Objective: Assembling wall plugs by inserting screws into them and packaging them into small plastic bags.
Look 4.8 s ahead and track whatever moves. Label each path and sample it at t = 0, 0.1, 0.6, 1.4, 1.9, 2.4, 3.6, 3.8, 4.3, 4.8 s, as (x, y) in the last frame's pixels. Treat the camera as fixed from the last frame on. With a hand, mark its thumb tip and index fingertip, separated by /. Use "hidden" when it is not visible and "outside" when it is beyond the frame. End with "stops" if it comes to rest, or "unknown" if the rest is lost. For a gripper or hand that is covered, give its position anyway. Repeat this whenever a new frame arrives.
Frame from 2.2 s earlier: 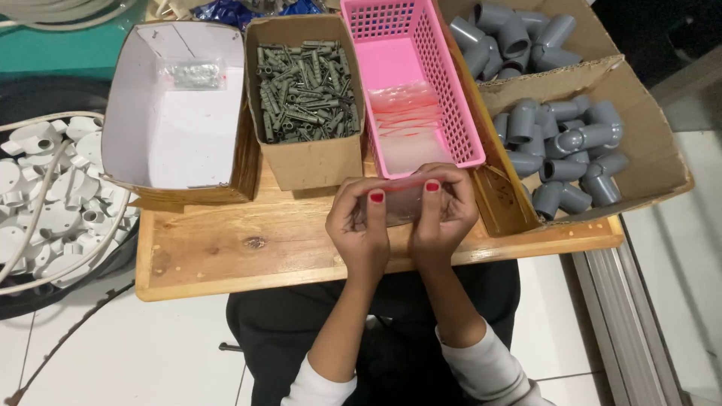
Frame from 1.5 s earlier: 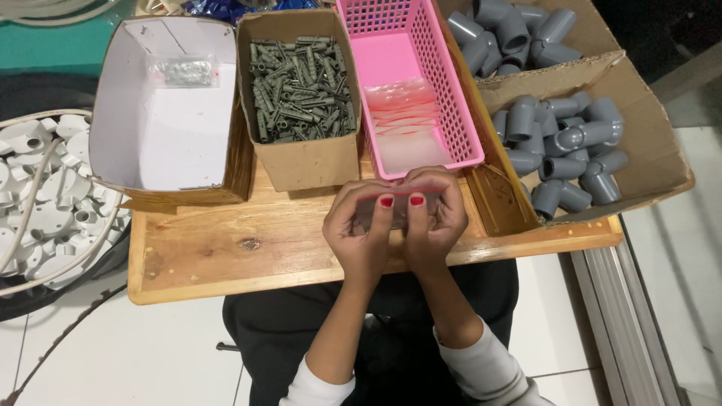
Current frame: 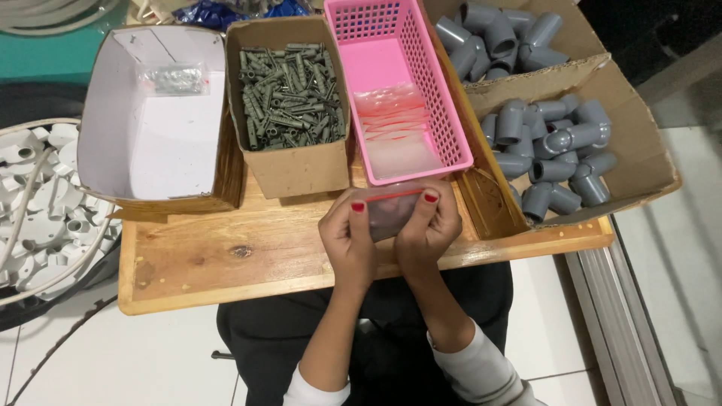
clear zip bag of wall plugs: (393, 211) (393, 214) (389, 218) (396, 218) (404, 214) (399, 252) (394, 250) (393, 246) (397, 234) (392, 229)
left hand: (357, 197)/(388, 206) (376, 198)/(394, 196) (373, 209)/(380, 212) (391, 210)/(385, 246) (390, 234)/(380, 242) (371, 241)/(382, 235) (375, 260)/(375, 259) (372, 261)/(374, 259) (370, 250)/(365, 251) (377, 256)/(362, 242)
right hand: (436, 190)/(409, 191) (433, 193)/(404, 193) (416, 202)/(405, 206) (411, 208)/(396, 231) (441, 196)/(422, 199) (398, 242)/(396, 231) (409, 263)/(407, 253) (417, 253)/(406, 252) (419, 239)/(412, 215) (416, 239)/(420, 236)

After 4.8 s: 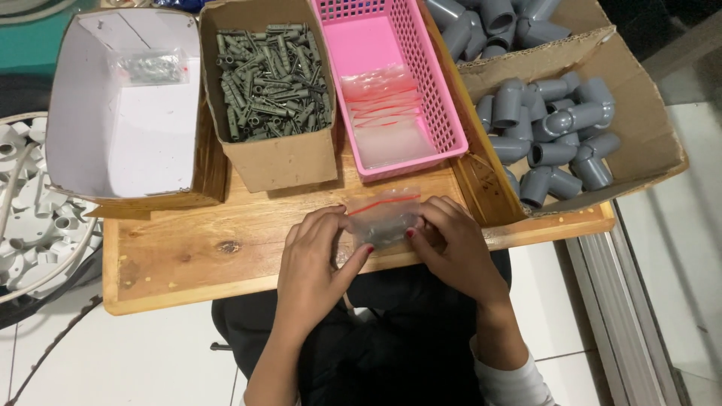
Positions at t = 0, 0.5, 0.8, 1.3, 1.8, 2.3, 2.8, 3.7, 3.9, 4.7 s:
clear zip bag of wall plugs: (382, 221) (380, 226) (379, 239) (385, 241) (380, 236) (380, 230) (378, 225) (382, 238) (381, 240) (383, 247)
left hand: (368, 250)/(351, 236) (371, 253)/(354, 250) (368, 257)/(371, 241) (370, 262)/(369, 257) (367, 255)/(366, 258) (363, 251)/(361, 252) (362, 244)/(358, 246) (368, 241)/(366, 232) (375, 255)/(369, 232) (373, 257)/(371, 254)
right hand: (409, 230)/(412, 228) (399, 236)/(397, 213) (403, 238)/(405, 230) (402, 249)/(404, 238) (399, 253)/(398, 246) (404, 244)/(404, 240) (404, 237)/(403, 231) (396, 248)/(392, 214) (396, 250)/(389, 218) (398, 254)/(405, 254)

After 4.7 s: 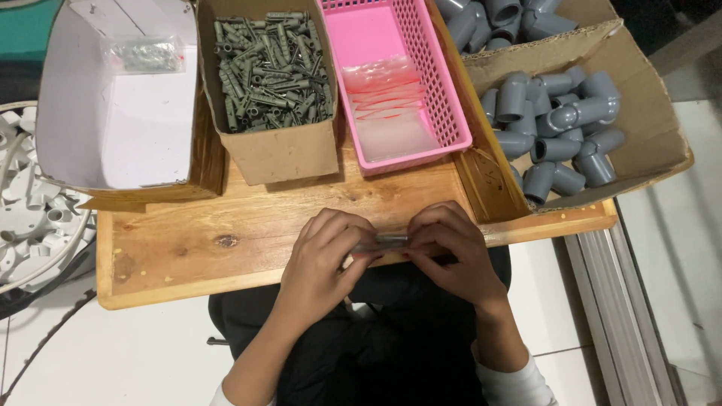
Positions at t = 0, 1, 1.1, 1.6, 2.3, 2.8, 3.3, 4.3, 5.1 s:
clear zip bag of wall plugs: (386, 242) (387, 253) (386, 252) (395, 250) (372, 240) (115, 172) (114, 61) (120, 64) (123, 60)
left hand: (375, 252)/(373, 249) (373, 259)/(382, 252) (373, 258)/(382, 258) (375, 266)/(374, 211) (364, 255)/(360, 234) (124, 196)/(94, 151) (120, 84)/(97, 57) (100, 55)/(95, 47) (117, 64)/(88, 25)
right hand: (401, 250)/(408, 249) (411, 248)/(402, 245) (414, 250)/(402, 248) (430, 258)/(426, 261) (394, 245)/(393, 216) (190, 175)/(141, 143) (164, 50)/(150, 50) (171, 62)/(158, 62) (181, 49)/(148, 33)

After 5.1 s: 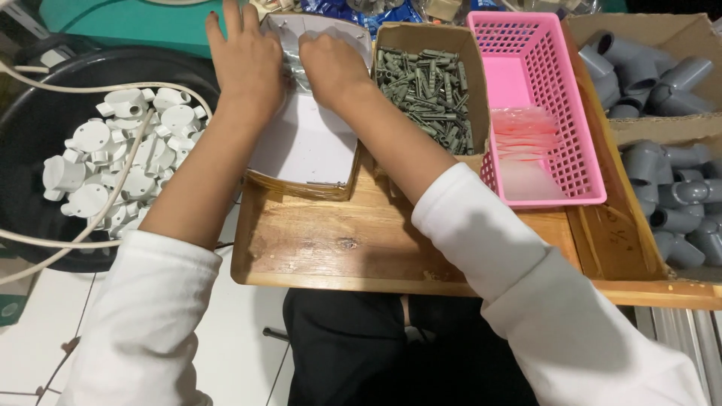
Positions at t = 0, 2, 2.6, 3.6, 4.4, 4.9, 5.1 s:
clear zip bag of wall plugs: (296, 74) (307, 88) stops
grey wall plug with screw: hidden hidden hidden (450, 103) (532, 242) (466, 223) (463, 224)
left hand: (280, 75)/(267, 41) outside (444, 106)/(448, 91) (447, 113)/(453, 101) (515, 245)/(506, 248) (449, 235)/(454, 220) (450, 236)/(451, 218)
right hand: (336, 72)/(314, 54) outside/(548, 17) (449, 116)/(442, 103) (461, 107)/(440, 109) (460, 117)/(444, 123) (477, 127)/(447, 135) (469, 137)/(454, 136)

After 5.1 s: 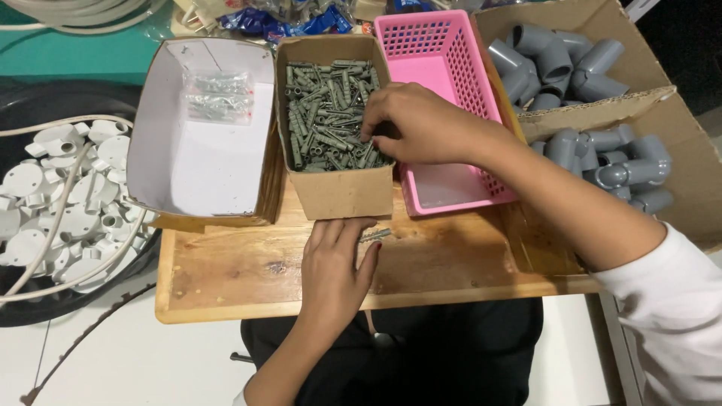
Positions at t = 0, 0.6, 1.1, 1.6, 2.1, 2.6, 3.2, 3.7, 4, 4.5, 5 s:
grey wall plug with screw: hidden hidden (374, 271) (382, 241) (382, 242) (376, 240) stops
grey wall plug with screw: hidden hidden hidden hidden hidden hidden (331, 132) (376, 260) (383, 261) (381, 247) (375, 247)
left hand: (375, 246)/(375, 227) (345, 153)/(352, 134) (366, 277)/(373, 270) (352, 265)/(370, 262) (377, 258)/(371, 227) (300, 132)/(328, 106) (318, 129)/(328, 118) (375, 268)/(379, 252) (376, 264)/(376, 252) (374, 256)/(362, 243) (331, 182)/(336, 157)
right hand: (382, 142)/(368, 143) (376, 131)/(376, 135) (387, 265)/(376, 264) (394, 246)/(390, 233) (391, 248)/(385, 221) (381, 136)/(356, 101) (349, 131)/(351, 124) (385, 261)/(385, 256) (394, 264)/(391, 260) (397, 251)/(395, 242) (391, 180)/(381, 170)

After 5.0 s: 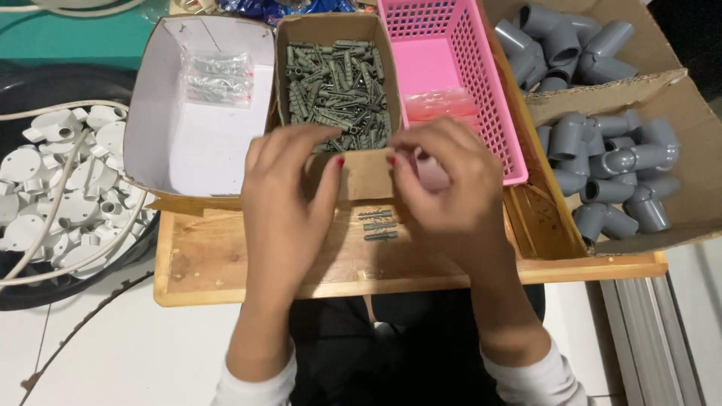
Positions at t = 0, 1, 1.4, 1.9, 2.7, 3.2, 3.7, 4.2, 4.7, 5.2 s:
grey wall plug with screw: hidden (393, 213) (391, 247) (384, 230) (379, 225) stops
grey wall plug with screw: hidden hidden hidden hidden hidden (333, 103) (390, 247) (386, 232) (382, 230) (376, 237)
left hand: (335, 158)/(340, 132) (377, 218)/(383, 202) (379, 254)/(383, 245) (372, 242)/(374, 231) (317, 116)/(326, 100) (327, 114)/(334, 88) (374, 252)/(374, 244) (373, 245)/(377, 233) (359, 248)/(358, 228) (362, 245)/(347, 219)
right hand: (397, 157)/(387, 147) (411, 217)/(406, 209) (405, 256)/(400, 251) (394, 241)/(396, 229) (351, 127)/(347, 107) (355, 110)/(350, 104) (399, 249)/(386, 237) (400, 241)/(395, 233) (406, 232)/(403, 225) (397, 248)/(395, 236)

